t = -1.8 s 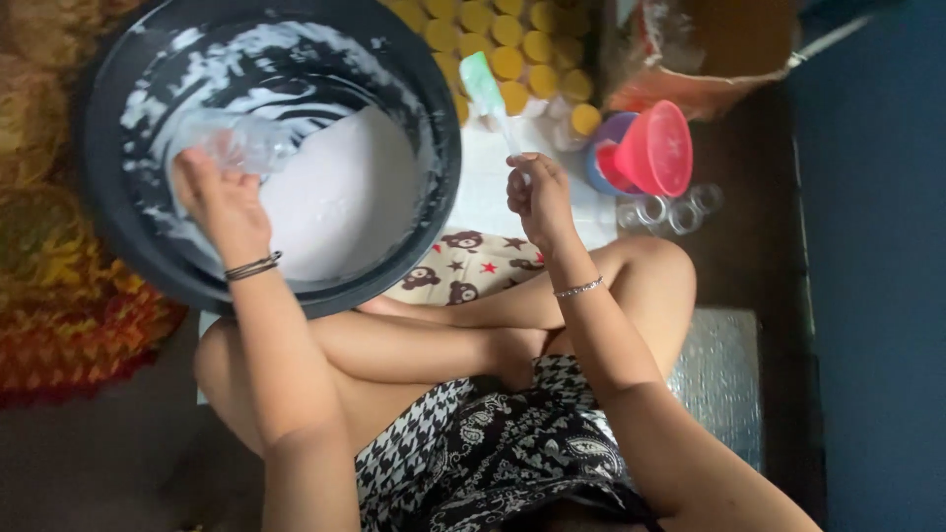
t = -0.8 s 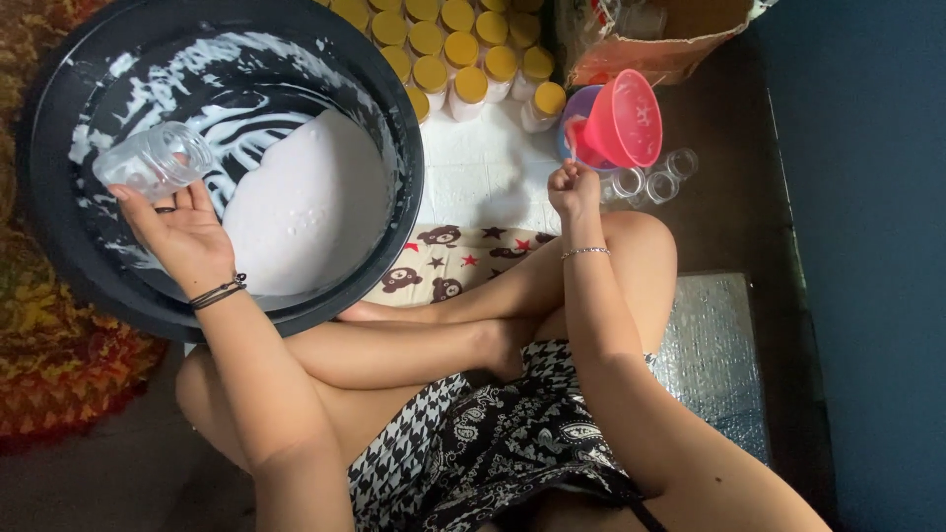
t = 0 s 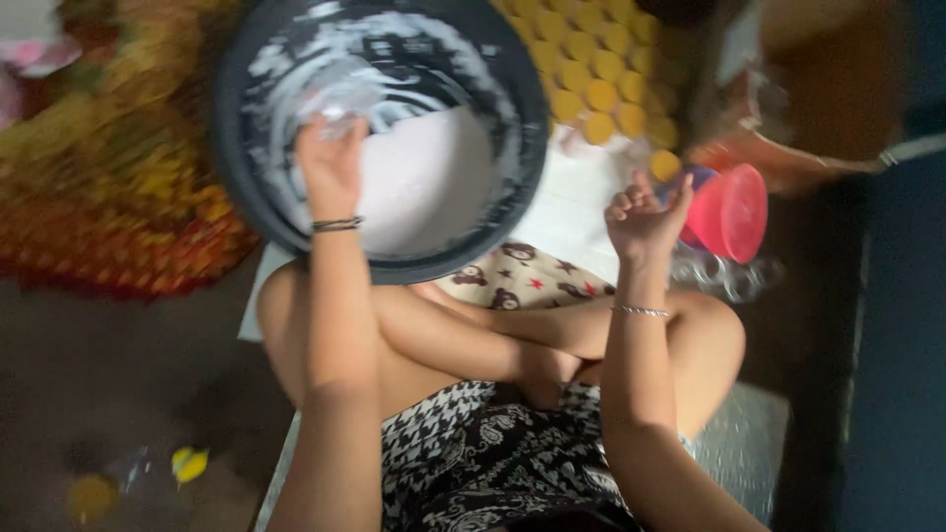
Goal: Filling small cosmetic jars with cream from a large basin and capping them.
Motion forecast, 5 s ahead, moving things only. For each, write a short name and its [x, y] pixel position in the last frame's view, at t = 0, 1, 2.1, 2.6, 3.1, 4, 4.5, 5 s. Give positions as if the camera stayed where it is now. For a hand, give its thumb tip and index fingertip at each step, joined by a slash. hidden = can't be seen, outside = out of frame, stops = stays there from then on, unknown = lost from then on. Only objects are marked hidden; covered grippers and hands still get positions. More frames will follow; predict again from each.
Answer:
empty clear jar: [337, 100] [414, 116] [835, 126] hidden hidden hidden hidden hidden
clear jar with cream: [658, 171] [658, 171] [658, 171] [658, 171] [656, 163] [631, 134] [464, 137] [450, 139]
yellow screw lid: [664, 164] [664, 164] [664, 164] [664, 164] [656, 153] [636, 125] [468, 127] [458, 121]
left hand: [314, 122]/[314, 126] [399, 150]/[402, 131] [358, 126]/[353, 108] [365, 118]/[358, 99] [365, 117]/[357, 96] [419, 143]/[390, 92] [475, 179]/[439, 93] [471, 162]/[447, 120]
right hand: [698, 175]/[640, 173] [398, 155]/[435, 102] [812, 134]/[863, 138] [709, 137]/[727, 113] [654, 164]/[683, 146] [610, 135]/[647, 105] [444, 137]/[469, 100] [428, 135]/[470, 102]

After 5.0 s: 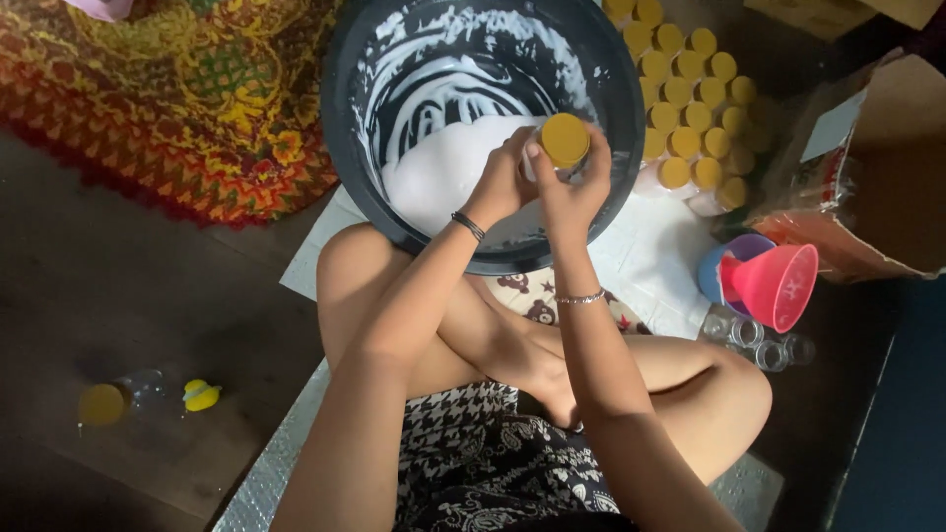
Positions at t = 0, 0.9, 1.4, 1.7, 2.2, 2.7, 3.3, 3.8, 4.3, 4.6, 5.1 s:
clear jar with cream: [550, 154] [553, 231] [555, 162] [552, 163] [558, 175] [560, 216] [558, 178] [555, 174] [557, 166] [517, 131] [510, 130]
yellow screw lid: [565, 139] [572, 213] [583, 155] [585, 162] [597, 176] [594, 207] [592, 173] [589, 173] [626, 160] [751, 161] [901, 240]
translucent inner jar seal: hidden hidden hidden hidden hidden hidden hidden hidden [569, 156] [525, 115] [522, 115]
left hand: [556, 180]/[546, 133] [533, 268]/[573, 220] [560, 184]/[556, 121] [558, 182]/[561, 125] [573, 207]/[573, 148] [549, 254]/[568, 213] [570, 221]/[572, 170] [575, 216]/[571, 152] [556, 210]/[568, 155] [537, 174]/[531, 143] [541, 167]/[536, 125]
right hand: [529, 145]/[580, 123] [583, 249]/[552, 183] [546, 153]/[612, 116] [555, 160]/[596, 138] [573, 197]/[594, 152] [583, 237]/[573, 183] [551, 199]/[600, 130] [570, 188]/[588, 144] [600, 180]/[630, 126] [752, 171]/[782, 147] [900, 226]/[920, 241]

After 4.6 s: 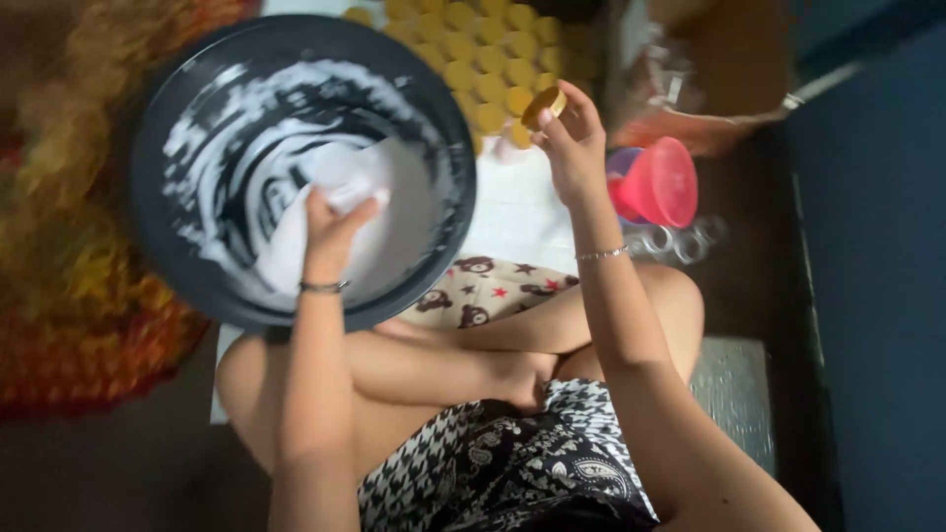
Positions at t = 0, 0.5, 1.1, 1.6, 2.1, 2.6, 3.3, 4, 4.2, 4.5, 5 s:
clear jar with cream: [343, 177] [335, 181] [336, 181] [341, 176] [371, 185] [377, 186] [389, 201] [396, 203] [398, 206] [378, 197] [331, 177]
yellow screw lid: [542, 108] [713, 105] [716, 93] hidden hidden hidden hidden hidden hidden hidden hidden
translucent inner jar seal: [333, 164] [323, 169] [323, 168] [334, 164] [379, 172] [378, 175] [396, 186] [405, 188] [407, 191] [420, 163] [687, 69]
left hand: [374, 209]/[355, 185] [369, 203]/[343, 169] [371, 204]/[345, 174] [374, 203]/[351, 174] [399, 218]/[368, 165] [406, 219]/[374, 164] [411, 236]/[397, 185] [411, 241]/[402, 192] [412, 242]/[405, 194] [397, 233]/[387, 178] [353, 209]/[333, 159]
right hand: [546, 117]/[559, 84] [703, 95]/[727, 98] [698, 94]/[738, 83] [680, 103]/[706, 79] [405, 202]/[388, 190] [387, 191]/[386, 190] [413, 199]/[405, 183] [415, 205]/[406, 193] [410, 210]/[407, 198] [439, 167]/[433, 170] [703, 75]/[687, 68]

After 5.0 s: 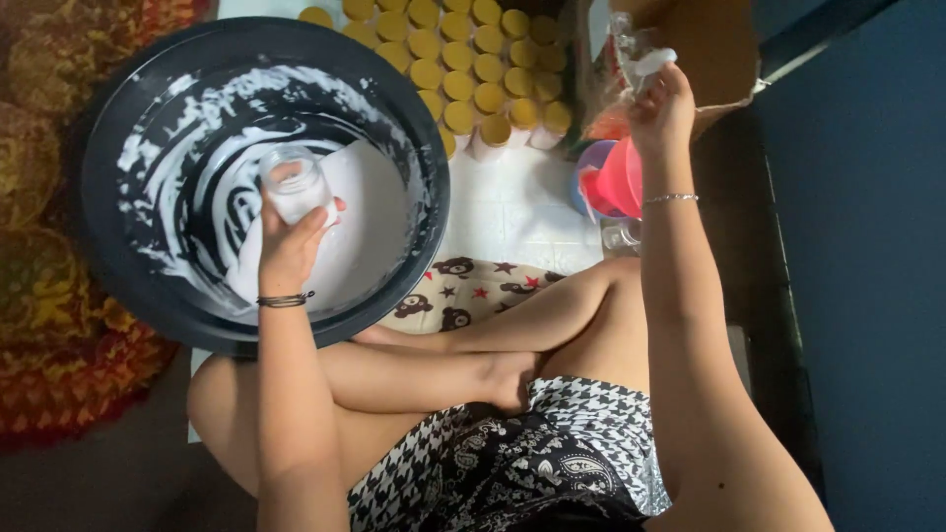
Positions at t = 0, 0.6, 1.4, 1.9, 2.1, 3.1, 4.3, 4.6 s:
green-tipped spatula: [587, 201] [587, 201] [591, 185] [596, 192] [598, 196] [591, 161] [332, 179] [301, 194]
clear jar with cream: [299, 188] [299, 177] [271, 164] [276, 163] [278, 163] [272, 156] [241, 187] [257, 185]
left hand: [324, 219]/[300, 169] [320, 214]/[283, 163] [278, 191]/[253, 163] [283, 188]/[260, 164] [287, 188]/[261, 169] [268, 183]/[253, 164] [205, 179]/[224, 170] [225, 190]/[238, 179]
right hand: [671, 68]/[655, 61] [686, 101]/[679, 94] [580, 201]/[600, 204] [613, 197]/[617, 204] [616, 203]/[616, 208] [609, 195]/[598, 194] [415, 196]/[397, 192] [384, 213]/[358, 195]

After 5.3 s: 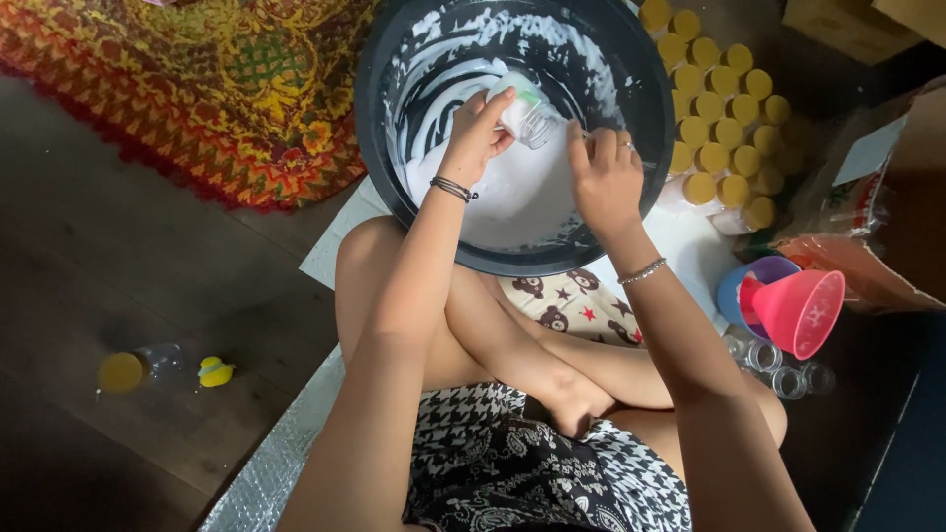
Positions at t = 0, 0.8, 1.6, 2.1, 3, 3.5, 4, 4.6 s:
green-tipped spatula: [544, 115] [547, 127] [537, 142] [547, 123] [536, 115] [545, 148] [542, 117] [546, 151]
right hand: [587, 146]/[576, 118] [566, 169]/[569, 153] [572, 177]/[570, 179] [579, 164]/[584, 151] [558, 165]/[569, 145] [562, 173]/[565, 156] [561, 160]/[567, 144] [553, 175]/[560, 157]

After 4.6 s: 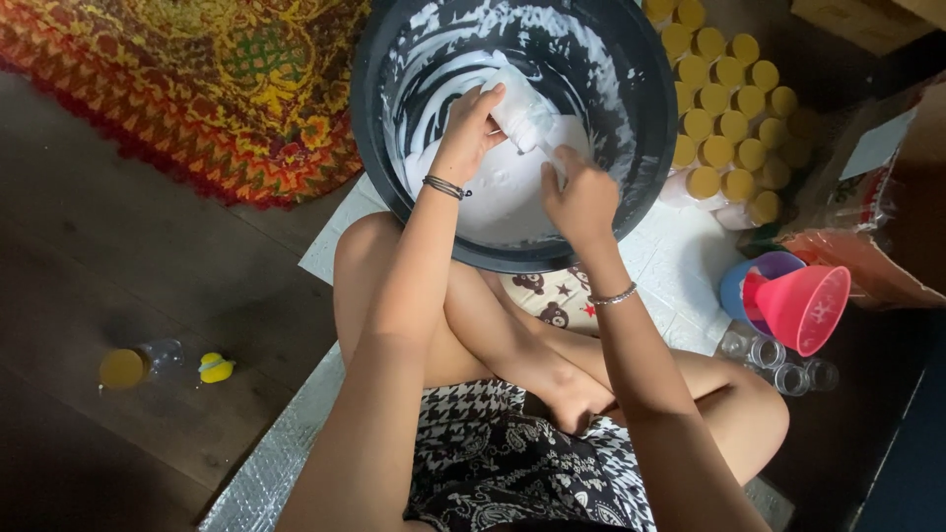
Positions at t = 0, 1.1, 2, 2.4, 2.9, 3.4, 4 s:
green-tipped spatula: [544, 146] [544, 144] [542, 128] [527, 129] [541, 117] [531, 137] [545, 116]
right hand: [552, 170]/[559, 152] [553, 174]/[562, 157] [570, 160]/[569, 157] [549, 166]/[535, 178] [571, 161]/[572, 151] [553, 164]/[549, 163] [563, 163]/[568, 146]

